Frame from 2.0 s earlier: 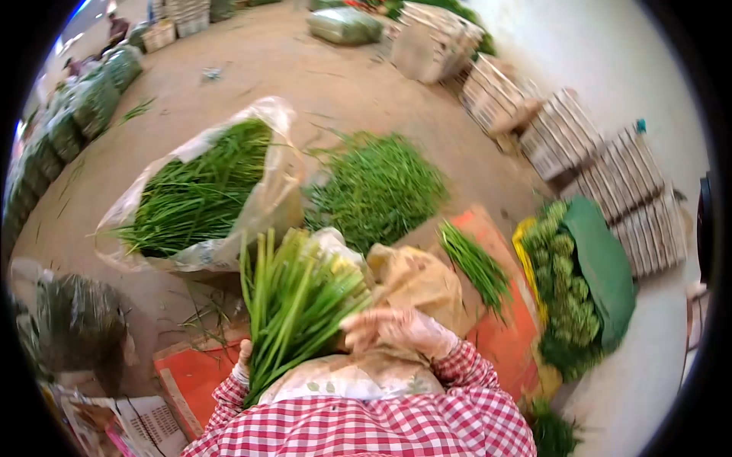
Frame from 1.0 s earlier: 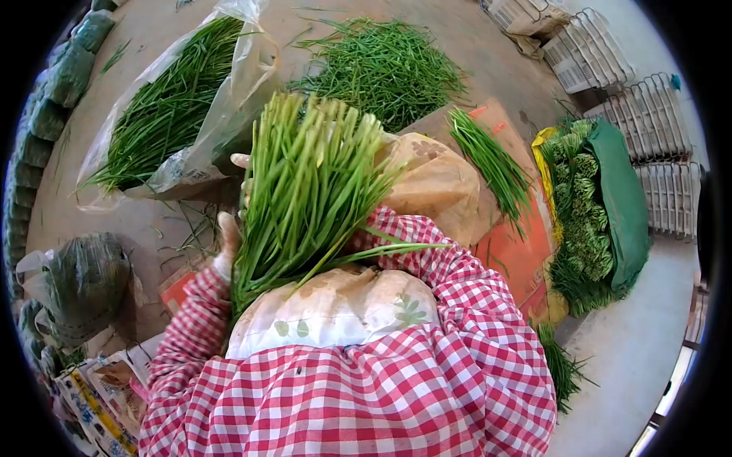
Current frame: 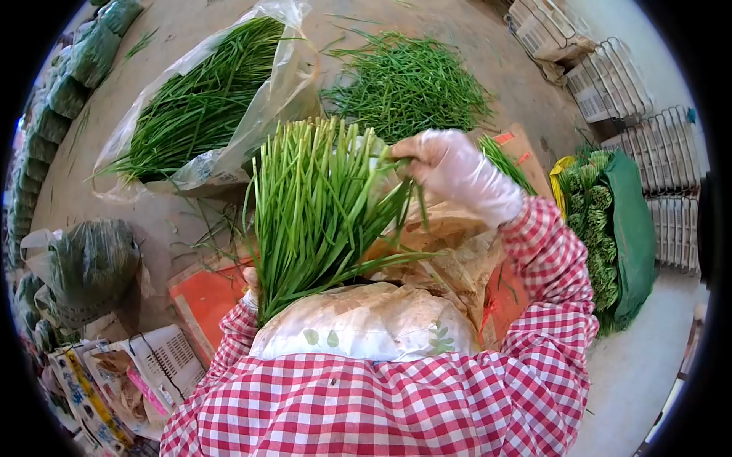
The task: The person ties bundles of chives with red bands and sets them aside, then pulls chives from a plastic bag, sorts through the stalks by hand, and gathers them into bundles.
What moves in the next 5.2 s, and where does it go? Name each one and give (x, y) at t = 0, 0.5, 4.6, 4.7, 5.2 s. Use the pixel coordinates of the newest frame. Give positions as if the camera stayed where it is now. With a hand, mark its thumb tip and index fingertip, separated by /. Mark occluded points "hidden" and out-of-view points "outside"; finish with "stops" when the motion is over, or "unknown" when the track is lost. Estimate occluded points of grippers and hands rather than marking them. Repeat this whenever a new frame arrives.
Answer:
large bunch of green chives: (311, 217) (305, 211) hidden (313, 220) (312, 238)
left hand: (261, 272)/(300, 249) (281, 288)/(289, 251) unknown
right hand: (403, 171)/(393, 156) (405, 72)/(429, 46) (367, 130)/(371, 96) (363, 158)/(366, 134) (318, 217)/(317, 166)

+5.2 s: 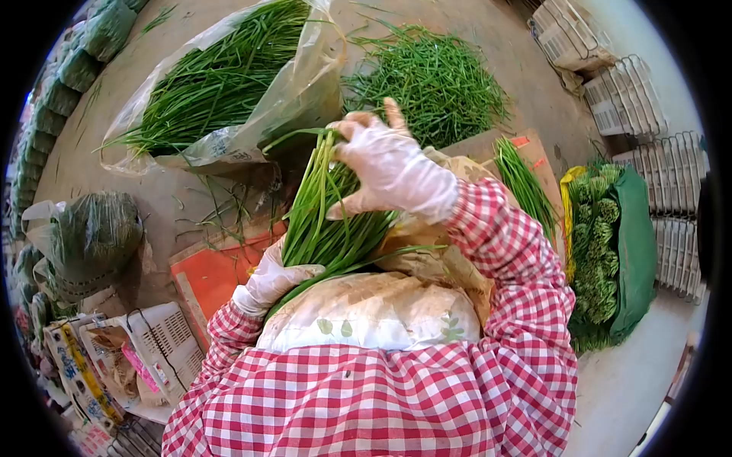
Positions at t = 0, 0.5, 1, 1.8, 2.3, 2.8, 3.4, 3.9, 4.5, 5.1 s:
large bunch of green chives: (328, 223) (340, 216) (317, 215) (315, 220) (329, 221) (337, 220) (350, 211) (347, 229) stops
left hand: (318, 271)/(318, 233) (295, 266)/(308, 240) (289, 241)/(304, 233) (272, 241)/(300, 234) (250, 262)/(303, 239) (274, 270)/(311, 246) (301, 253)/(306, 236) (320, 275)/(324, 258) (322, 277)/(329, 255) (320, 280)/(330, 255)
right hand: (338, 202)/(340, 150) (379, 108)/(377, 104) (327, 189)/(347, 171) (337, 203)/(336, 161) (352, 193)/(333, 167) (351, 160)/(344, 145) (437, 46)/(439, 33) (368, 190)/(363, 183) (368, 164)/(371, 155) (355, 182)/(357, 172)

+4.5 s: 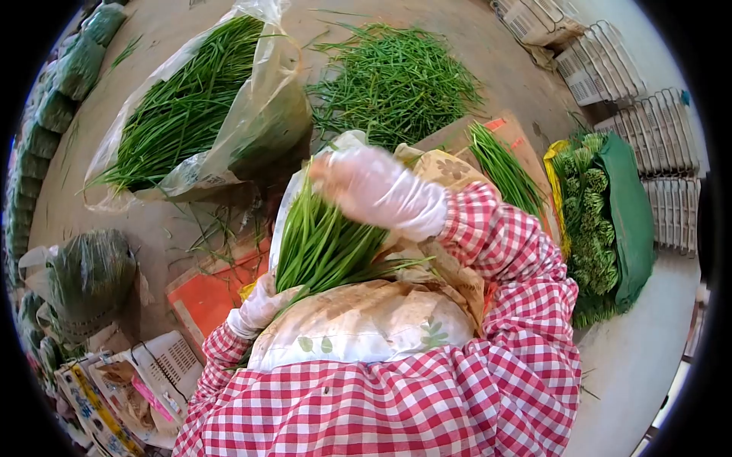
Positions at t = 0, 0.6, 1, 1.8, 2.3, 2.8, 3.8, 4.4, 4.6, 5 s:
large bunch of green chives: (323, 240) (319, 242) (311, 226) (301, 226) (303, 229) (314, 227) (296, 232) (302, 228) (306, 230) (308, 229)
left hand: (302, 290)/(308, 268) (299, 295)/(308, 267) (271, 281)/(281, 274) (274, 296)/(272, 284) (236, 289)/(284, 265) (258, 285)/(288, 266) (252, 261)/(280, 253) (255, 265)/(280, 259) (254, 267)/(278, 259) (255, 272)/(274, 259)
right hand: (326, 174)/(329, 164) (319, 193)/(319, 183) (353, 129)/(348, 132) (331, 133)/(326, 134) (349, 165)/(334, 138) (432, 98)/(421, 91) (315, 195)/(329, 166) (359, 149)/(354, 167) (407, 99)/(395, 115) (316, 155)/(316, 139)

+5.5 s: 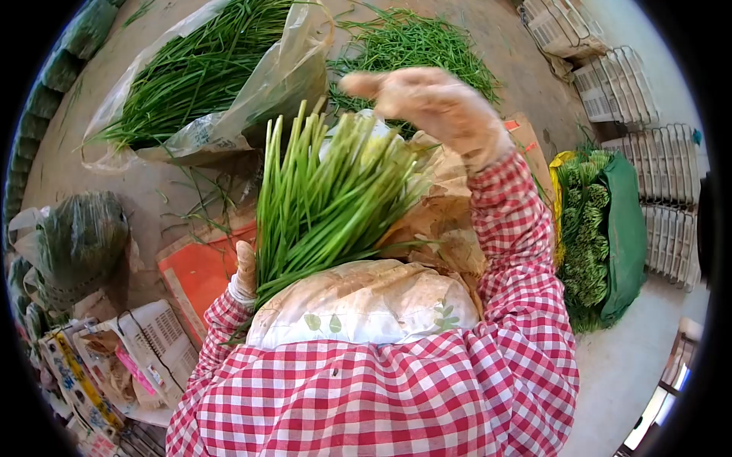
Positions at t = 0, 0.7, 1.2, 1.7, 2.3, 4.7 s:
large bunch of green chives: (320, 206) (321, 205) (329, 202) (321, 200) (325, 203) (284, 200)
left hand: (233, 241)/(290, 219) (236, 249)/(288, 230) (251, 257)/(294, 238) (238, 248)/(292, 227) (240, 253)/(294, 232) (208, 248)/(259, 215)
right hand: (412, 98)/(384, 103) (396, 91)/(391, 98) (334, 95)/(342, 108) (441, 43)/(450, 7) (444, 34)/(462, 39) (390, 238)/(374, 219)

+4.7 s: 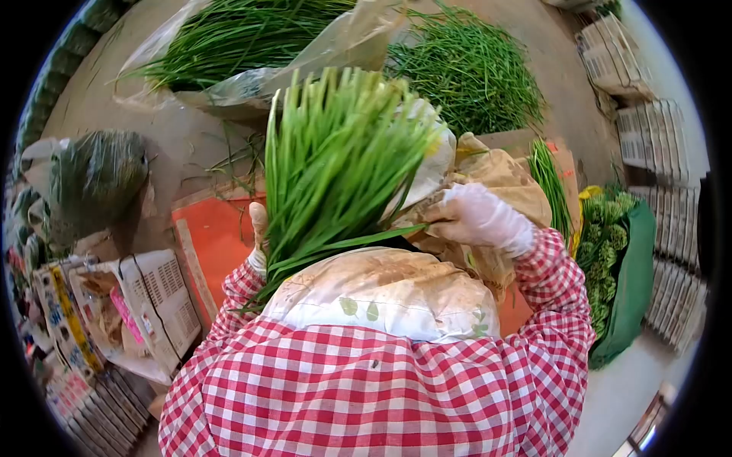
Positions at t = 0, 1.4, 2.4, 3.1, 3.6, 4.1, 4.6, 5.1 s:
large bunch of green chives: (332, 171) (341, 173) (424, 108) (521, 153) (503, 174) (492, 182) (491, 191) (504, 143)
left hand: (240, 206)/(300, 182) (288, 230)/(311, 220) (422, 151)/(393, 66) (419, 116)/(429, 124) (436, 134)/(428, 134) (259, 97)/(269, 105) (305, 88)/(328, 86) (338, 137)/(369, 100)
right hand: (436, 233)/(423, 211) (423, 226)/(429, 235) (431, 97)/(399, 80) (542, 165)/(520, 170) (505, 187)/(483, 182) (508, 206)/(497, 207) (513, 211)/(484, 178) (510, 165)/(490, 152)

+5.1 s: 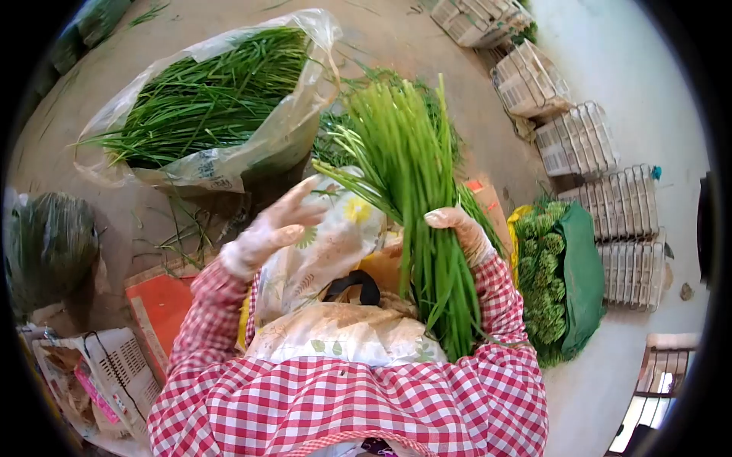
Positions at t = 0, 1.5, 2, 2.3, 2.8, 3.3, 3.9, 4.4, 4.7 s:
large bunch of green chives: (423, 206) (370, 212) (488, 154) (623, 187) (591, 234) (486, 229) (473, 231) (430, 232) hidden
left hand: (291, 222)/(309, 182) (292, 135)/(330, 120) (324, 10)/(356, 18) outside (605, 182)/(604, 181) (480, 145)/(467, 153) (326, 137)/(340, 146) (87, 162)/(96, 168) (83, 131)/(91, 141)
right hand: (430, 222)/(413, 214) (356, 145)/(351, 85) (305, 142)/(422, 54) (462, 57)/(597, 49) (568, 233)/(595, 210) (465, 239)/(495, 209) (467, 243)/(494, 221) (322, 117)/(317, 87) (243, 112)/(235, 86)

